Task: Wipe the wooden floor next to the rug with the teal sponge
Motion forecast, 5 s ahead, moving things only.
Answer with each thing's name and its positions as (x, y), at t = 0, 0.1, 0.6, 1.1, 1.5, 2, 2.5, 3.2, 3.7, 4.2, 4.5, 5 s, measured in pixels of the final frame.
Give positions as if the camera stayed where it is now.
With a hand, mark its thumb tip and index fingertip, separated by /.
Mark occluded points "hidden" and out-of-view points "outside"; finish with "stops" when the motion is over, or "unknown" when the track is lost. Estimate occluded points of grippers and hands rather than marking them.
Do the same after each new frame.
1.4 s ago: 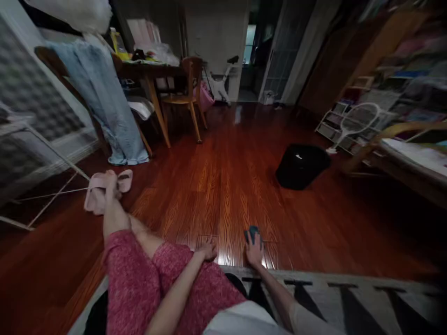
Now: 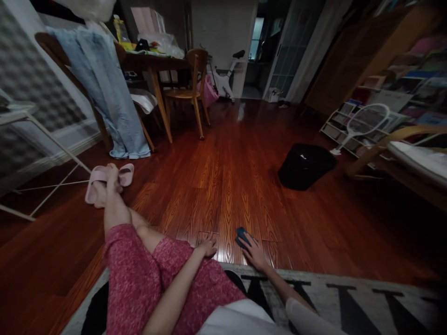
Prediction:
teal sponge: (242, 236) (262, 238) (246, 225) (232, 229) (197, 231) (176, 207) (177, 193) (190, 233) (171, 207) (192, 237) (162, 217) (202, 188)
left hand: (217, 251)/(216, 241) (217, 250)/(216, 241) (217, 251)/(216, 241) (209, 239)/(206, 228) (190, 234)/(188, 224) (182, 241)/(179, 230) (187, 242)/(183, 231) (175, 239)/(172, 230) (174, 239)/(173, 231) (178, 236)/(174, 233) (175, 239)/(172, 229) (175, 240)/(175, 230)
right hand: (243, 249)/(239, 239) (261, 248)/(258, 238) (240, 232)/(241, 223) (232, 239)/(228, 230) (198, 245)/(191, 238) (175, 217)/(171, 210) (178, 199)/(176, 194) (191, 246)/(184, 237) (170, 215)/(167, 209) (190, 252)/(181, 245) (164, 226)/(158, 221) (200, 195)/(199, 190)

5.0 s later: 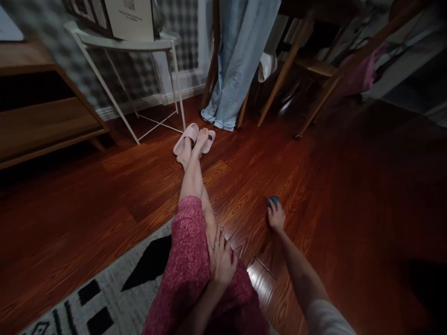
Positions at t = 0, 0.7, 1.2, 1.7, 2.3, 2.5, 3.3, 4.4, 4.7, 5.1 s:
teal sponge: (274, 203) (224, 218) (256, 181) (277, 214) (260, 213) (253, 218) (264, 229) (241, 242) (279, 242) (251, 201)
right hand: (268, 209)/(268, 201) (223, 231)/(218, 220) (253, 187)/(253, 181) (269, 220)/(272, 212) (254, 219)/(256, 209) (247, 226)/(248, 214) (255, 234)/(258, 223) (239, 258)/(235, 243) (276, 253)/(273, 239) (245, 207)/(247, 198)

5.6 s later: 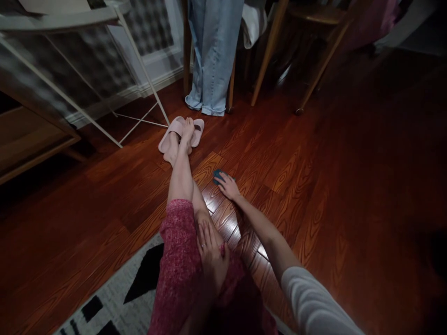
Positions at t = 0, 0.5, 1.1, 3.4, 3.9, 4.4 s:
teal sponge: (219, 177) (271, 190) (252, 217) (196, 159) (259, 145) (287, 164)
left hand: (218, 231)/(214, 223) (220, 216)/(207, 203) (220, 241)/(208, 225) unknown
right hand: (220, 185)/(216, 178) (264, 196)/(267, 188) (255, 231)/(248, 220) (197, 167)/(193, 161) (256, 149)/(257, 144) (281, 166)/(284, 162)

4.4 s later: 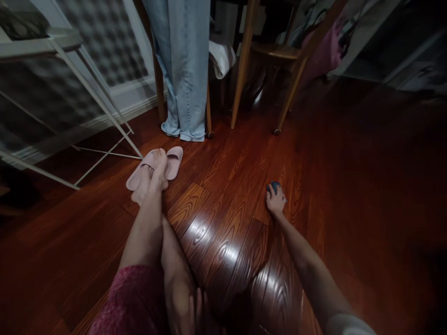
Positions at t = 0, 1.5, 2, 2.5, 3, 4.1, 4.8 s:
teal sponge: (273, 189) (246, 274) (310, 305) (262, 327) (316, 321) (255, 306) (305, 309)
right hand: (268, 192)/(270, 186) (241, 289)/(237, 272) (300, 318)/(294, 293) outside/(254, 324) (301, 328)/(303, 304) (252, 329)/(247, 304) (292, 321)/(291, 297)

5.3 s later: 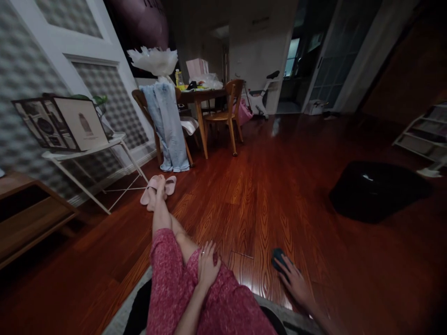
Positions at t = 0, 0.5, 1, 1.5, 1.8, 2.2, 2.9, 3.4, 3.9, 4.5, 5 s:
teal sponge: (279, 258) (243, 251) (284, 249) (262, 270) (290, 251) (241, 261) (245, 240) (285, 260) (239, 252) (284, 248) (266, 269)
right hand: (278, 272)/(272, 260) (246, 266)/(240, 254) (278, 256)/(278, 244) (267, 288)/(259, 273) (282, 258)/(283, 248) (245, 276)/(238, 264) (244, 252)/(240, 241) (284, 272)/(278, 260) (243, 266)/(236, 254) (274, 254)/(277, 243) (269, 288)/(262, 274)

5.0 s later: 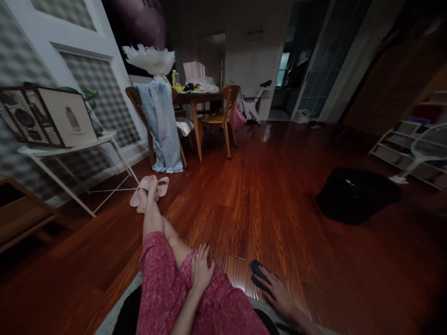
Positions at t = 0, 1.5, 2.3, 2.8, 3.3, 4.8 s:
teal sponge: (258, 272) (241, 251) (257, 248) (279, 266) (239, 261) (270, 250)
right hand: (262, 290)/(254, 276) (243, 266)/(236, 253) (252, 259)/(250, 247) (278, 279)/(272, 266) (243, 278)/(235, 264) (265, 260)/(265, 246)

